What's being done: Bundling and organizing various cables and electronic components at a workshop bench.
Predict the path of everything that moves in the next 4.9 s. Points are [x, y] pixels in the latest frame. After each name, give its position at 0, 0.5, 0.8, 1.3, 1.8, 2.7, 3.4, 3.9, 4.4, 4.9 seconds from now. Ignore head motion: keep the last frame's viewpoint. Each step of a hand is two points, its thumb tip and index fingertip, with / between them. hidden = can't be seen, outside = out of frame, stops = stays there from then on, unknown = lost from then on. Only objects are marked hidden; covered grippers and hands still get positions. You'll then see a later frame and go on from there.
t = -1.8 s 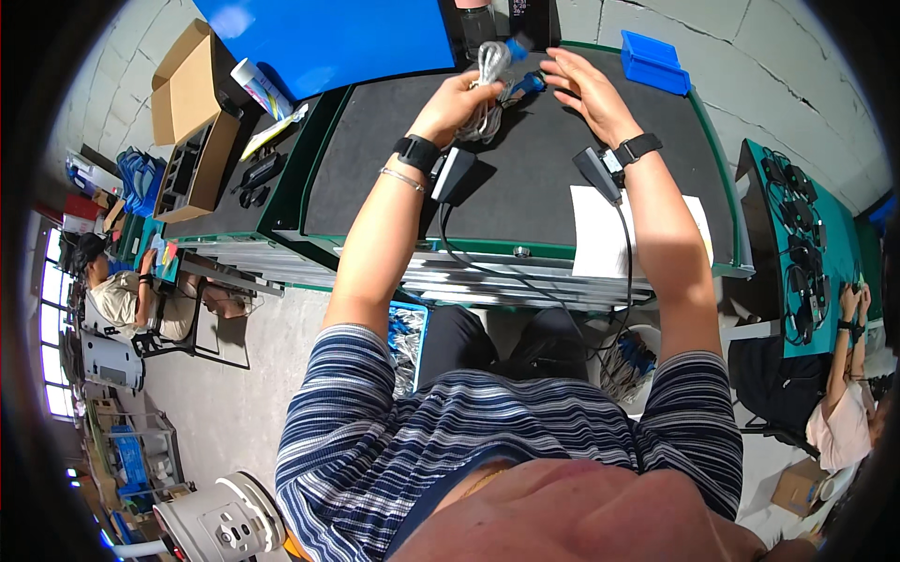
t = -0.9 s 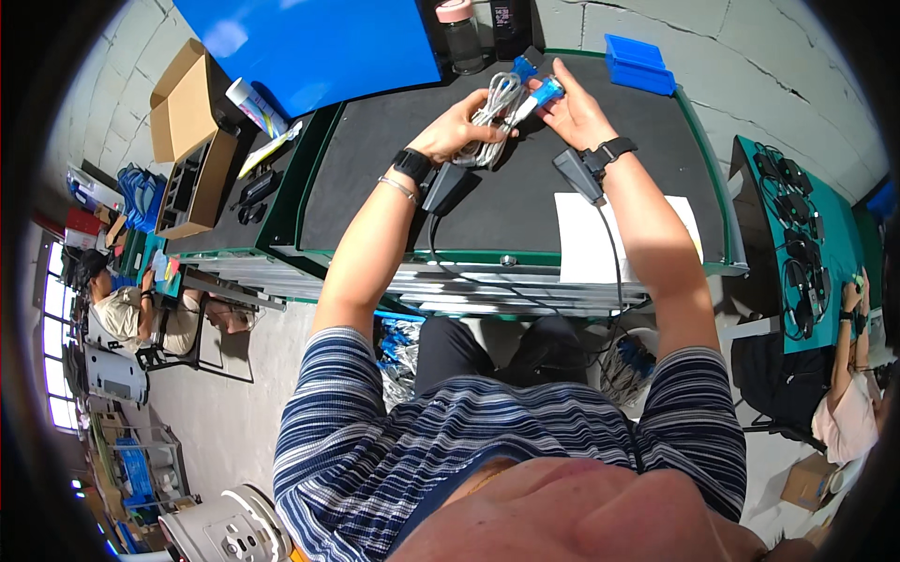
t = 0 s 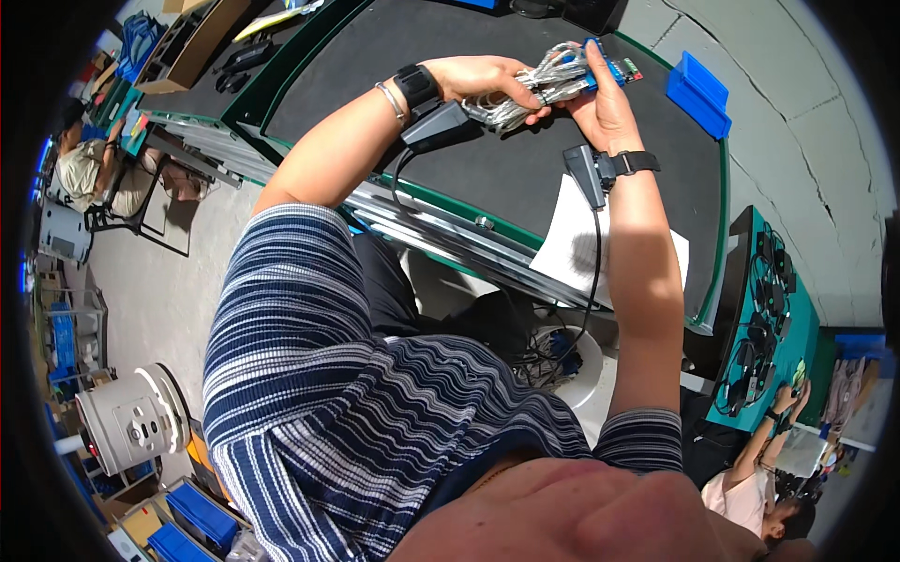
bunch of coiled silver cables with two blue connectors: [541, 87] [551, 59] [576, 59] [585, 73] [586, 71] [580, 63] [598, 64] [599, 57] [597, 71] [598, 65]
left hand: [541, 107]/[548, 113] [558, 84]/[565, 78] [555, 93]/[564, 47] [565, 54]/[566, 53] [564, 116]/[567, 61] [564, 107]/[569, 57] [566, 45]/[563, 67] [571, 83]/[570, 54] [572, 57]/[575, 54] [566, 79]/[575, 60]
right hand: [593, 45]/[567, 46] [611, 49]/[560, 52] [580, 58]/[555, 57] [596, 62]/[582, 51] [597, 63]/[582, 54] [593, 55]/[577, 48] [619, 49]/[612, 44] [628, 47]/[612, 50] [625, 52]/[610, 52] [631, 48]/[610, 49]

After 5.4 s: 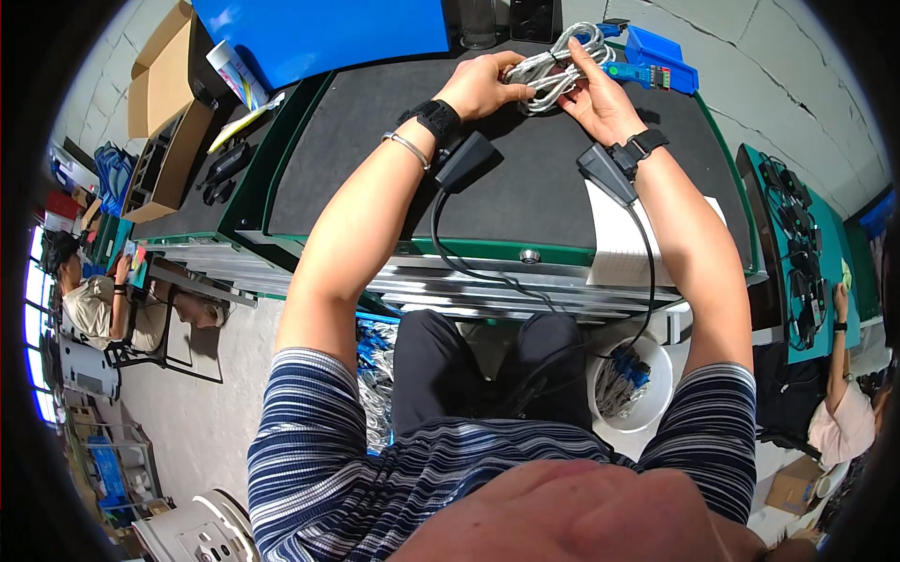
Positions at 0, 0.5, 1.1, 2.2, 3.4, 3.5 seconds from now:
bunch of coiled silver cables with two blue connectors: [558, 70] [555, 73] [544, 66] [533, 84] stops
left hand: [533, 94]/[524, 65] [542, 81]/[533, 57] [530, 99]/[530, 56] [539, 92]/[546, 81] [553, 108]/[541, 118] [552, 109]/[540, 119]
right hand: [575, 45]/[562, 52] [574, 44]/[553, 53] [563, 54]/[547, 62] [570, 43]/[544, 76] [543, 64]/[532, 41] [544, 64]/[533, 42]

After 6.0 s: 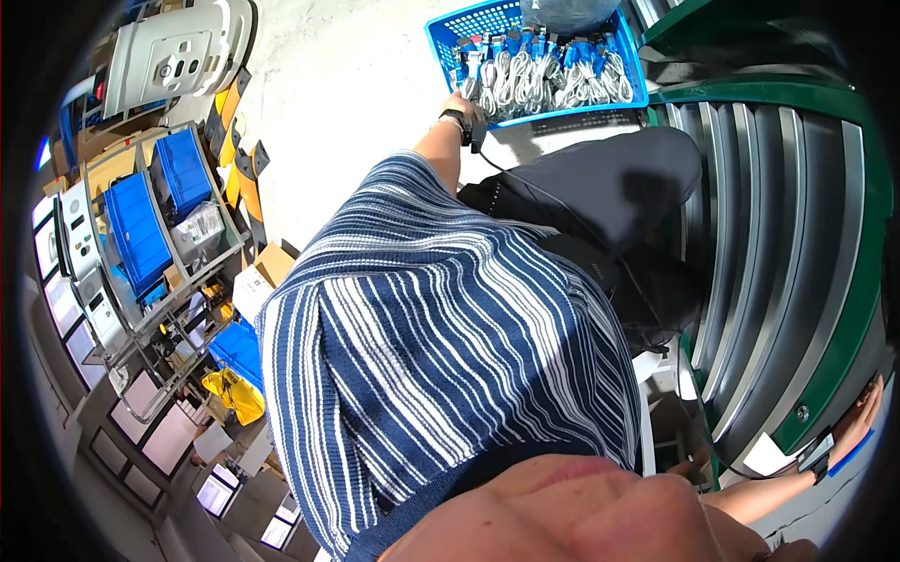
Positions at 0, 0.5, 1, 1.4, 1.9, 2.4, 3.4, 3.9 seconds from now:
bunch of coiled silver cables with two blue connectors: [471, 79] [509, 43] hidden hidden hidden hidden hidden hidden
coiled silver USB cable with one blue connector: hidden hidden hidden hidden hidden hidden [625, 353] [671, 379]
left hand: [465, 108]/[462, 104] [510, 60]/[496, 49] [519, 109]/[502, 94] [497, 83]/[490, 69] [674, 60]/[682, 56] [870, 354]/[876, 351] [873, 339]/[881, 335] [642, 374]/[674, 374]

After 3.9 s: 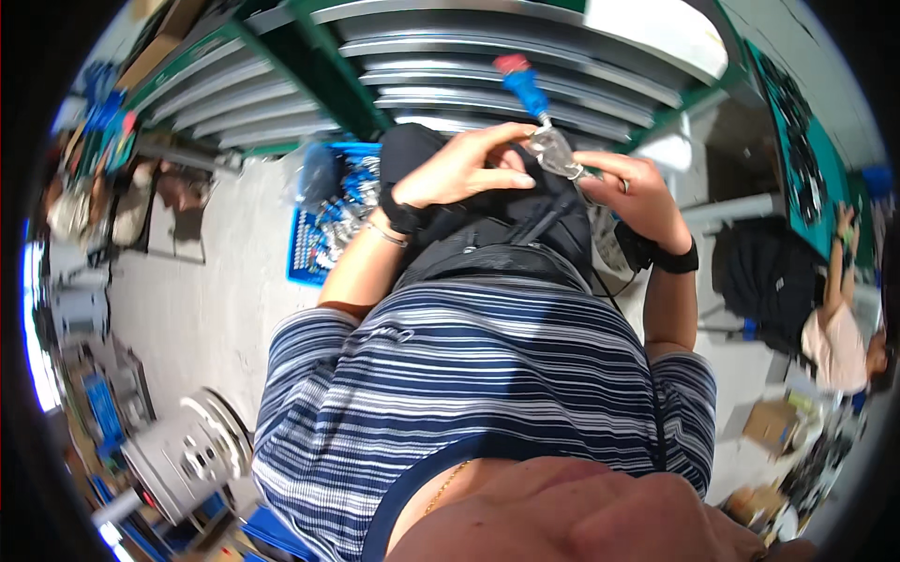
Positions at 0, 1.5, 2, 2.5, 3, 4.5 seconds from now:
coiled silver USB cable with one blue connector: [553, 148] [535, 216] [529, 209] [535, 205] [500, 211] [524, 225]
small red and green terminal adapter: [512, 65] hidden [575, 124] [574, 124] [504, 102] [475, 214]
left hand: [527, 179]/[539, 144] [487, 165]/[491, 147] [480, 156]/[488, 170] [483, 169]/[491, 193] [497, 169]/[510, 142] [490, 241]/[494, 195]
right hand: [589, 186]/[578, 158] [535, 166]/[511, 172] [511, 194]/[508, 167] [516, 198]/[513, 164] [498, 257]/[485, 210] [519, 251]/[515, 206]

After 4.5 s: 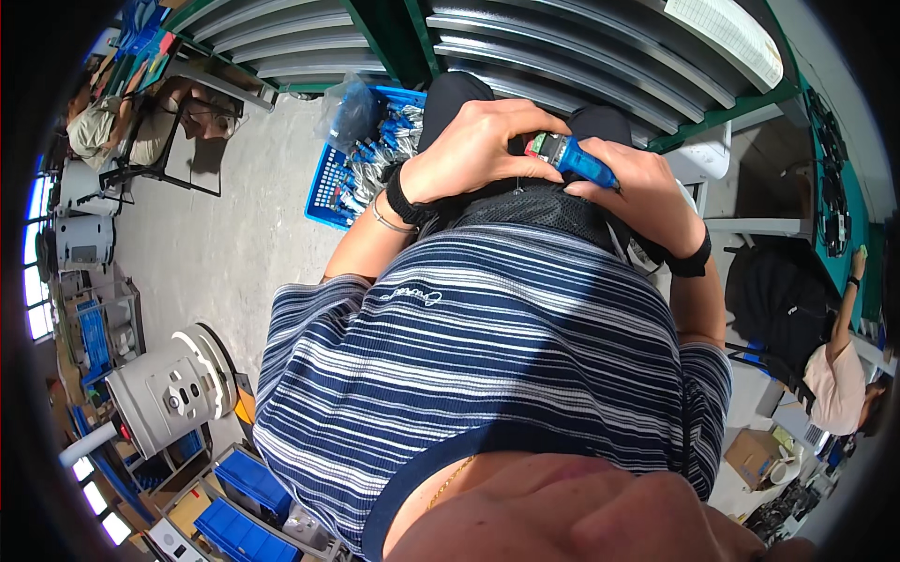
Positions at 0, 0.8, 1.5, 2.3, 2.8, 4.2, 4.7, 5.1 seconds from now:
coiled silver USB cable with one blue connector: [591, 169] [594, 186] [583, 187] [584, 190] [592, 173] [620, 117] [614, 110] [619, 120]
small red and green terminal adapter: [544, 146] [543, 150] [542, 167] [542, 173] [554, 156] [739, 141] [732, 161] [723, 154]
left hand: [554, 177]/[567, 131] [547, 179]/[563, 136] [545, 194]/[561, 155] [547, 201]/[563, 161] [558, 183]/[579, 143] [567, 159]/[573, 113] [561, 140]/[571, 105] [558, 143]/[577, 103]
right hand: [579, 196]/[582, 150] [576, 206]/[582, 176] [570, 205]/[575, 179] [570, 209]/[571, 184] [576, 190]/[584, 165] [663, 106]/[649, 74] [669, 111]/[630, 86] [661, 118]/[634, 91]

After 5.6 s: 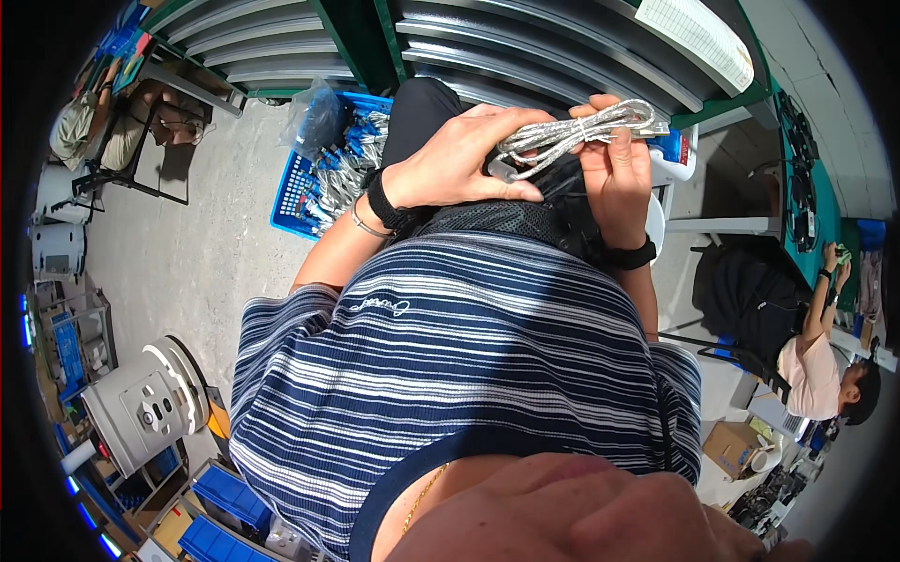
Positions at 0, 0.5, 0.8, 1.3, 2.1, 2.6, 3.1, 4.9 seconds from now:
coiled silver USB cable with one blue connector: [581, 133] [581, 130] [571, 127] [572, 135] [580, 144] [532, 139] [540, 129] [572, 103]
small red and green terminal adapter: [685, 148] [676, 142] [661, 140] [663, 135] [696, 169] [539, 54] hidden hidden
left hand: [534, 207]/[550, 117] [525, 146]/[544, 125] [512, 118]/[544, 133] [528, 153]/[543, 143] [539, 163]/[550, 96] [523, 131]/[522, 95] [506, 112]/[499, 87] [520, 72]/[514, 60]
right hand: [624, 126]/[593, 96] [617, 127]/[584, 100] [611, 120]/[580, 98] [606, 130]/[582, 102] [549, 137]/[560, 124] [512, 138]/[503, 117] [540, 119]/[521, 99] [568, 98]/[558, 71]

